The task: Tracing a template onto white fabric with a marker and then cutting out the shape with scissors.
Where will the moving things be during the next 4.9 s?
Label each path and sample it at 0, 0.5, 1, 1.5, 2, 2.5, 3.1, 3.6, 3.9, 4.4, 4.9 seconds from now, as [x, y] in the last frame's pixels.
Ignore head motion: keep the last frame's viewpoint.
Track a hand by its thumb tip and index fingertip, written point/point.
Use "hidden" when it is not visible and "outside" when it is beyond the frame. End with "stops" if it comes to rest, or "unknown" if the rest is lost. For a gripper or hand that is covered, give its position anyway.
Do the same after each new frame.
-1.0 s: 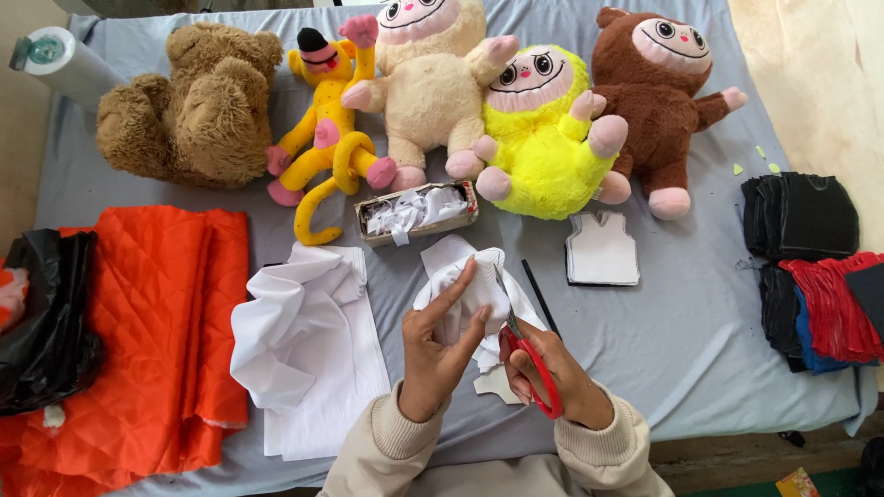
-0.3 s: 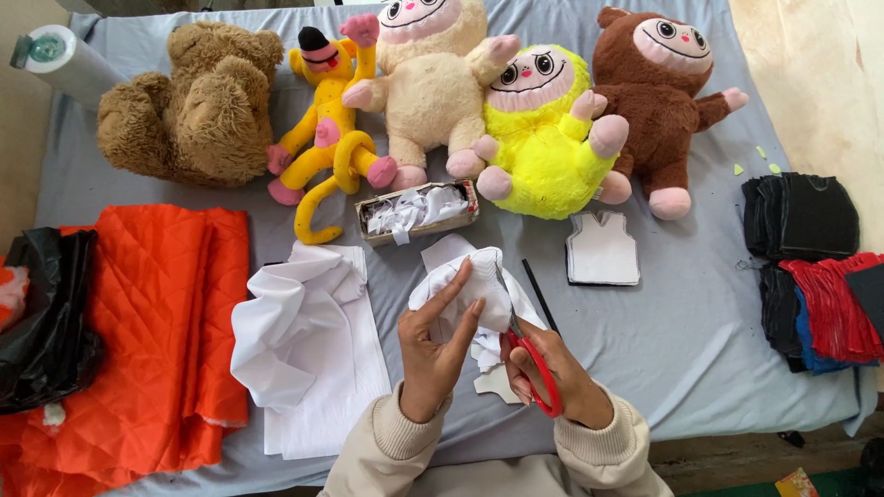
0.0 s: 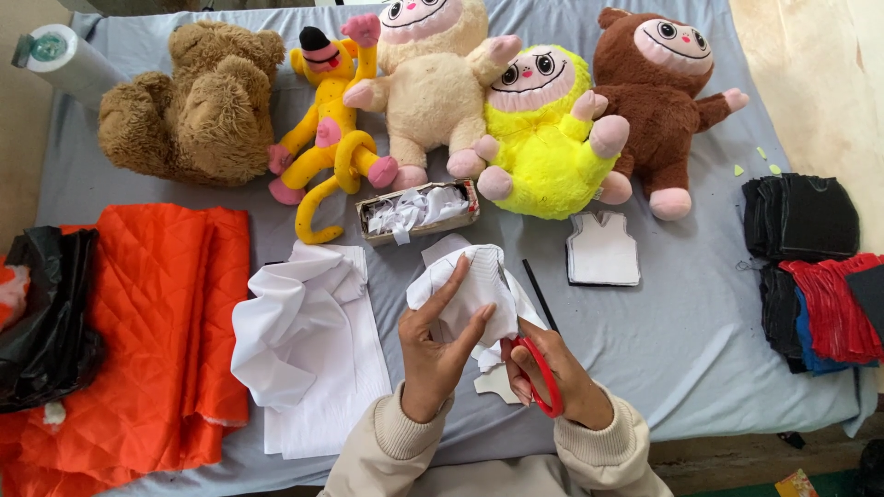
red-handled scissors: [522, 345] [521, 345] [527, 341] [531, 338] [530, 336] [530, 336] [530, 334] [530, 332] [529, 328] [516, 322] [503, 328]
left hand: [493, 307]/[464, 260] [493, 308]/[463, 262] [502, 314]/[473, 267] [508, 320]/[483, 271] [509, 320]/[482, 271] [508, 321]/[480, 271] [507, 319]/[480, 269] [509, 319]/[479, 269] [497, 313]/[474, 263] [431, 278]/[445, 255] [466, 301]/[463, 273]
right hand: [514, 350]/[505, 362] [511, 347]/[502, 361] [521, 350]/[483, 336] [526, 345]/[485, 326] [522, 345]/[489, 333] [519, 342]/[491, 336] [518, 338]/[496, 341] [519, 338]/[495, 341] [517, 333]/[492, 335] [513, 327]/[503, 343] [500, 333]/[491, 349]

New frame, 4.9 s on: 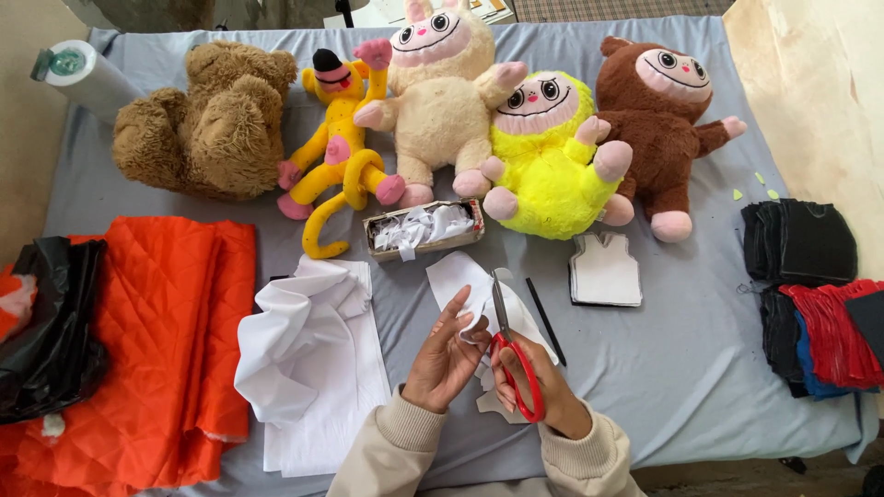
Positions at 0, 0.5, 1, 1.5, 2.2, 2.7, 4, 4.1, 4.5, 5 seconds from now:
red-handled scissors: [507, 345] [511, 354] [517, 364] [519, 360] [515, 364] [515, 359] stops
small white fabric piece with traced outline: [472, 312] [448, 289] [456, 301] [451, 301] [447, 304] [452, 302] [445, 296] stops
left hand: [470, 317]/[467, 289] [474, 301]/[465, 280] [493, 312]/[476, 284] [491, 313]/[468, 282] [482, 306]/[464, 286] [491, 308]/[467, 282] [483, 301]/[461, 273] stops
right hand: [504, 351]/[494, 367] [507, 365]/[497, 382] [521, 384]/[486, 374] [520, 377]/[493, 376] [514, 382]/[494, 380] [509, 371]/[494, 373] [509, 364]/[505, 373] stops

